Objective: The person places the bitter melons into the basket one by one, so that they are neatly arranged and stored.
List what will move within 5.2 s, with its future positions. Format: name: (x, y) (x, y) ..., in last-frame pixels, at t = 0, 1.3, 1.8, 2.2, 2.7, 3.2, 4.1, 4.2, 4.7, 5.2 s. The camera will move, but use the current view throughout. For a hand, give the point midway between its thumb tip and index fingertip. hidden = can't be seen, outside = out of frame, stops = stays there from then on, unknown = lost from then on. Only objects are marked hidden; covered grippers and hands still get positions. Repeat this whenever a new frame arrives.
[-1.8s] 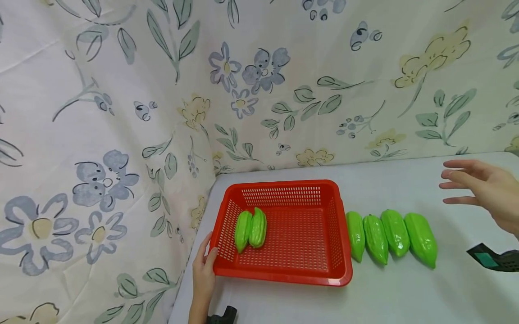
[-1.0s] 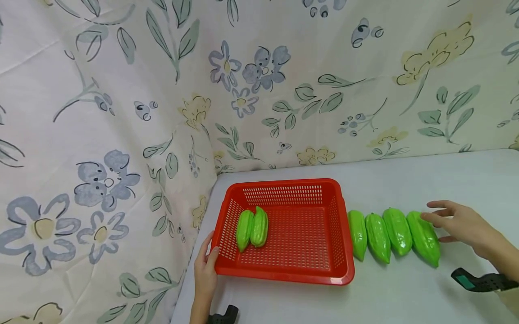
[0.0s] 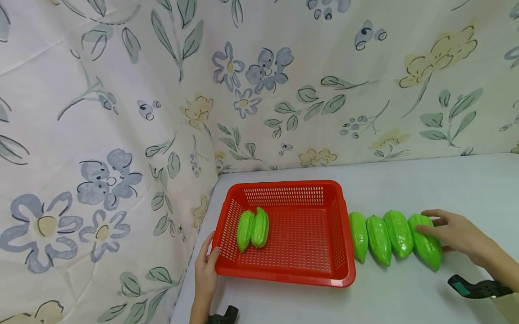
green bitter melon: (426, 241) (444, 205) (427, 207) (392, 203) (358, 202) (333, 203) (291, 207) (287, 208) (275, 210) (274, 219)
right hand: (424, 220) (450, 182) (429, 185) (394, 184) (358, 183) (333, 184) (290, 189) (286, 190) (274, 192) (272, 202)

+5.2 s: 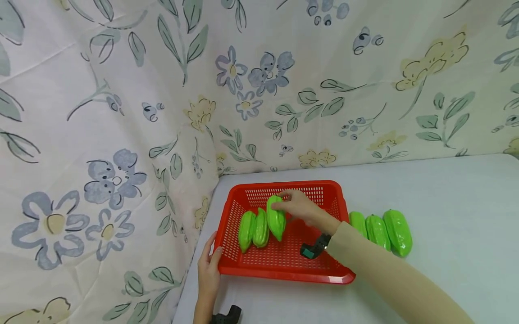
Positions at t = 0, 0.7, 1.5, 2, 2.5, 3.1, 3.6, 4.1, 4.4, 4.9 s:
green bitter melon: (276, 218) (277, 229) stops
right hand: (273, 201) (275, 216) (275, 218) (274, 207) (270, 200) (278, 200) (296, 198) (318, 192) (334, 189) (363, 185)

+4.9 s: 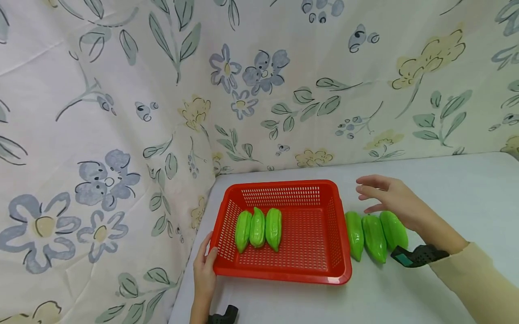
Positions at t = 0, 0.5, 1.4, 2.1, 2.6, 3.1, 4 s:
green bitter melon: (394, 231) (394, 231) (394, 231) (390, 230) (390, 230) (393, 226) (403, 203)
right hand: (358, 185) (389, 183) (399, 208) (393, 215) (392, 215) (395, 211) (408, 184)

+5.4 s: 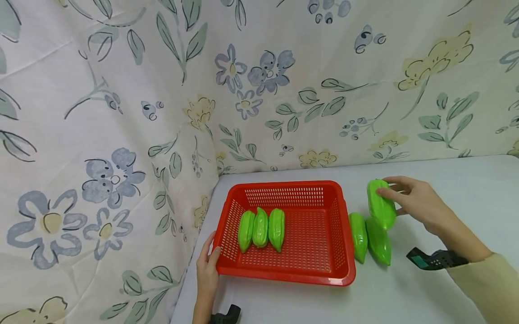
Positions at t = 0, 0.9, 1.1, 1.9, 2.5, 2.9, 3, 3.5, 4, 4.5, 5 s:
green bitter melon: (381, 204) (336, 205) (329, 204) (302, 204) (294, 213) (294, 221) (293, 223) (293, 227) stops
right hand: (381, 186) (335, 187) (328, 187) (301, 189) (292, 198) (290, 208) (290, 210) (291, 217) (290, 220) (292, 215) (293, 207)

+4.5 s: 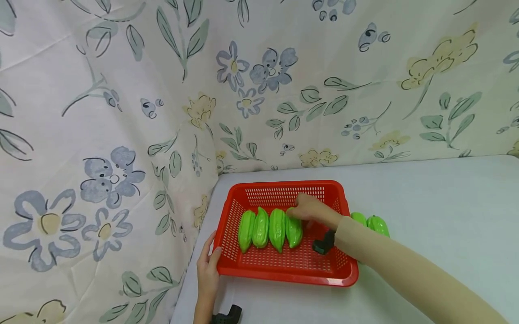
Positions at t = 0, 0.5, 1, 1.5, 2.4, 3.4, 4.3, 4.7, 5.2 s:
right hand: (293, 215) (295, 206) (296, 196) (297, 200) (316, 194) (370, 187) (379, 190) (384, 192) (381, 208)

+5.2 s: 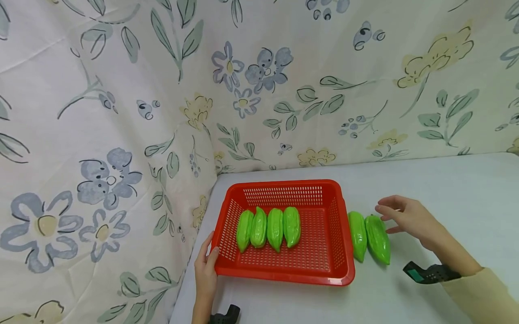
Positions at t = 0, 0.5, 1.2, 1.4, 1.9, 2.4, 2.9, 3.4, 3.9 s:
green bitter melon: (378, 238) (377, 240) (376, 241) (376, 241) (379, 230) (386, 220) (391, 212) (390, 212) (371, 213)
right hand: (378, 207) (375, 217) (372, 223) (373, 223) (376, 211) (385, 199) (389, 189) (389, 187) (368, 189)

